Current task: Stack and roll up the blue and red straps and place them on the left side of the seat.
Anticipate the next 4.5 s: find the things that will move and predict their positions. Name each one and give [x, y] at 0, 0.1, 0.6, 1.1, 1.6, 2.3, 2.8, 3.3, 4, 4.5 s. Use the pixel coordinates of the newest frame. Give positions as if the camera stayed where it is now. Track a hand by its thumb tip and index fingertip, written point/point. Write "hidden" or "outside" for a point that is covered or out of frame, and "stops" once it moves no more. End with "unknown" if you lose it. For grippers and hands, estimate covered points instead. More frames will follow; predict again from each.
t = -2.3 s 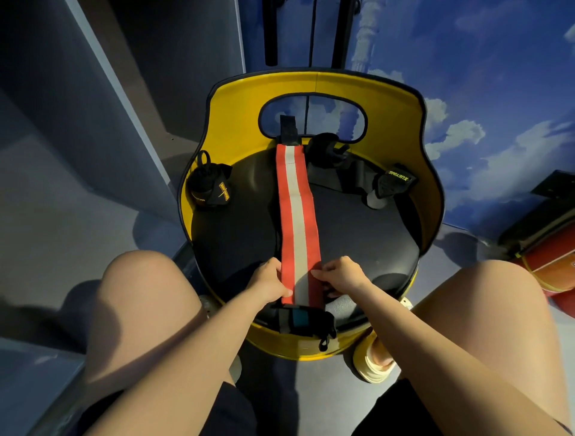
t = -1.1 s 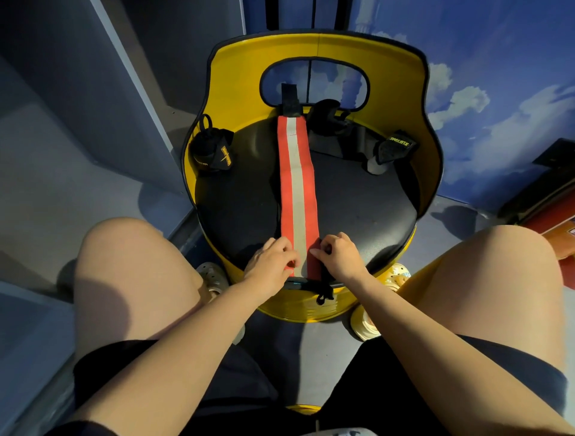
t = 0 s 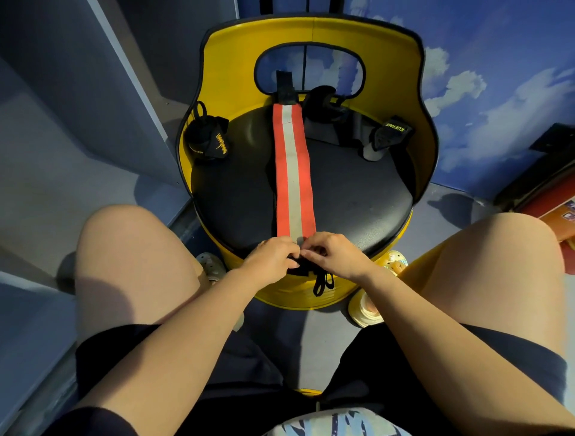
stacked red and blue striped straps: [294, 187] [294, 187] [293, 182] [293, 181] [293, 177] [293, 173] [293, 170] [292, 164] [289, 164] [289, 160]
left hand: [297, 260]/[298, 255] [297, 259]/[298, 253] [297, 249]/[300, 246] [300, 252]/[302, 238] [298, 245]/[295, 234] [298, 235]/[295, 217] [298, 230]/[291, 219] [294, 222]/[295, 202] [290, 225]/[291, 203] [289, 213]/[289, 200]
right hand: [300, 253]/[300, 252] [301, 262]/[301, 253] [305, 250]/[304, 248] [305, 243]/[307, 239] [305, 249]/[304, 239] [304, 229]/[304, 224] [304, 239]/[305, 221] [304, 221]/[301, 214] [303, 219]/[301, 210] [299, 220]/[296, 201]

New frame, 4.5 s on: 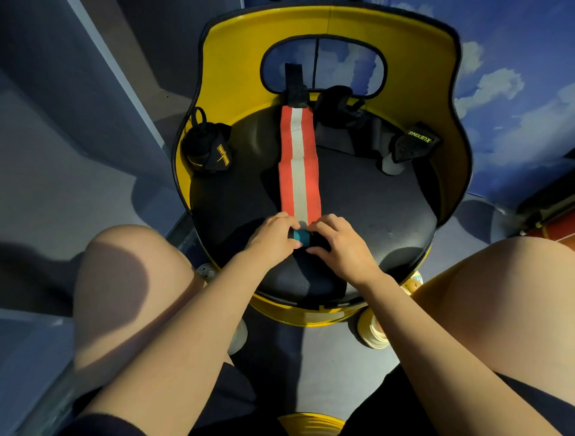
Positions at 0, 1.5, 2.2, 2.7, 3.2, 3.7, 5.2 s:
stacked red and blue striped straps: [299, 179] [299, 163] [300, 161] [301, 186] [302, 184] [299, 182] [298, 178]
left hand: [299, 239]/[298, 222] [295, 213]/[298, 190] [297, 213]/[298, 188] [305, 242]/[306, 218] [304, 241]/[304, 217] [304, 238]/[302, 220] [303, 216]/[280, 196]
right hand: [310, 249]/[306, 226] [306, 202]/[303, 194] [308, 214]/[302, 186] [313, 223]/[314, 213] [312, 183]/[316, 183] [305, 188]/[312, 183] [314, 222]/[320, 196]

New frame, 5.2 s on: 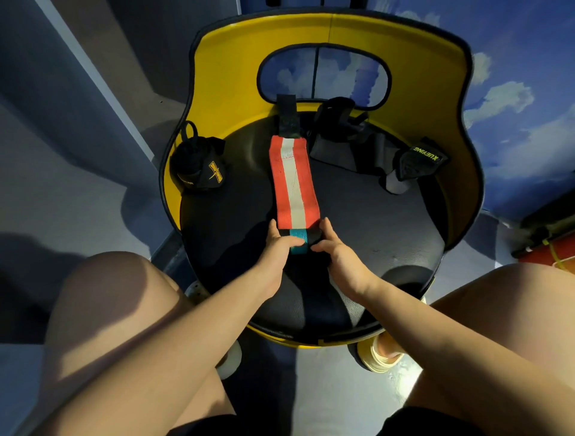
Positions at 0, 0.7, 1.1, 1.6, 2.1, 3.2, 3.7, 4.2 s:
left hand: [301, 241]/[276, 217] [294, 226]/[279, 205] [294, 226]/[275, 209] [296, 254]/[302, 219] [292, 231]/[296, 206] [299, 233]/[295, 203] [296, 241]/[295, 210] [295, 231]/[289, 204]
right hand: [313, 249]/[320, 218] [307, 239]/[305, 225] [310, 235]/[313, 219] [307, 231]/[308, 224] [310, 244]/[300, 216] [308, 243]/[299, 207] [310, 241]/[298, 214] [305, 245]/[297, 206]

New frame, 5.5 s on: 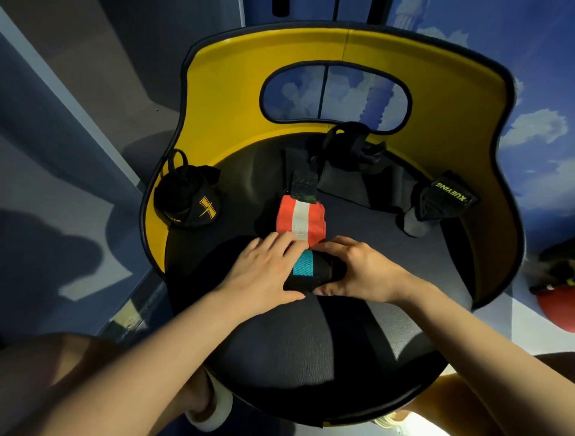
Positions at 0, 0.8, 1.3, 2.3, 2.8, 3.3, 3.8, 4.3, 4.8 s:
stacked red and blue striped straps: [303, 246] [302, 249] [301, 249] [303, 240] [300, 233] [306, 250] [313, 251] [317, 246] [316, 256]
left hand: [310, 287]/[311, 239] [311, 294]/[307, 256] [311, 294]/[307, 254] [316, 262]/[305, 223] [304, 263]/[303, 220] [309, 276]/[306, 223] [308, 276]/[312, 224] [309, 268]/[312, 216] [312, 277]/[313, 227]
right hand: [316, 290]/[305, 243] [308, 210]/[311, 211] [308, 200]/[313, 194] [314, 275]/[300, 232] [308, 251]/[302, 212] [311, 281]/[301, 228] [309, 272]/[310, 230] [320, 271]/[310, 222] [317, 271]/[311, 233]

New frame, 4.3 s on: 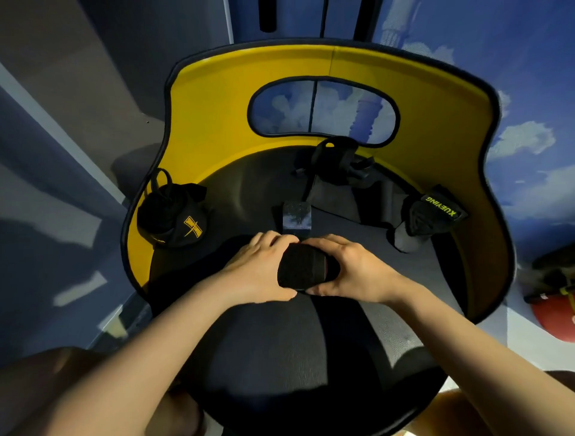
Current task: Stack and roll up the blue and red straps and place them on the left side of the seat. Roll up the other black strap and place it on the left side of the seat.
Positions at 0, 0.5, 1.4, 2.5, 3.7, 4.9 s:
stacked red and blue striped straps: [305, 265] [304, 276] [305, 256] [291, 249] [155, 258] [151, 255]
left hand: [298, 289]/[300, 234] [300, 298]/[301, 246] [301, 276]/[306, 216] [293, 282]/[286, 220] [160, 286]/[152, 219] [338, 180]/[332, 162]
right hand: [308, 292]/[298, 241] [305, 294]/[299, 252] [301, 271]/[301, 230] [297, 283]/[294, 224] [161, 289]/[170, 234] [358, 188]/[376, 170]

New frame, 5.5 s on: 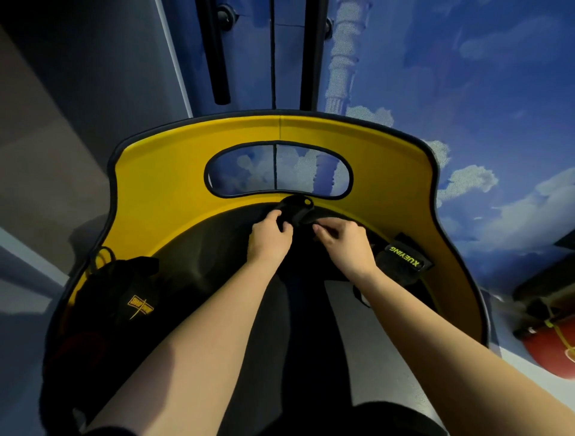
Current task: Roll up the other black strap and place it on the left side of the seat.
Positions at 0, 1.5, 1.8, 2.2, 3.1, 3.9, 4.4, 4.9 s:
black strap with yellow lettering: [297, 218] [284, 237] [278, 241] [268, 270] [292, 270] [235, 268] [233, 267] [252, 258]
left hand: [287, 221]/[277, 204] [255, 226]/[253, 222] [235, 243]/[235, 247] [226, 269]/[220, 252] [294, 286]/[288, 283] [240, 220]/[234, 220] [222, 195]/[228, 196] [203, 225]/[218, 224]
right hand: [316, 224]/[315, 219] [271, 247]/[277, 254] [301, 239]/[304, 239] [325, 230]/[336, 235] [306, 255]/[307, 250] [262, 264]/[253, 263] [219, 258]/[216, 270] [257, 223]/[267, 235]

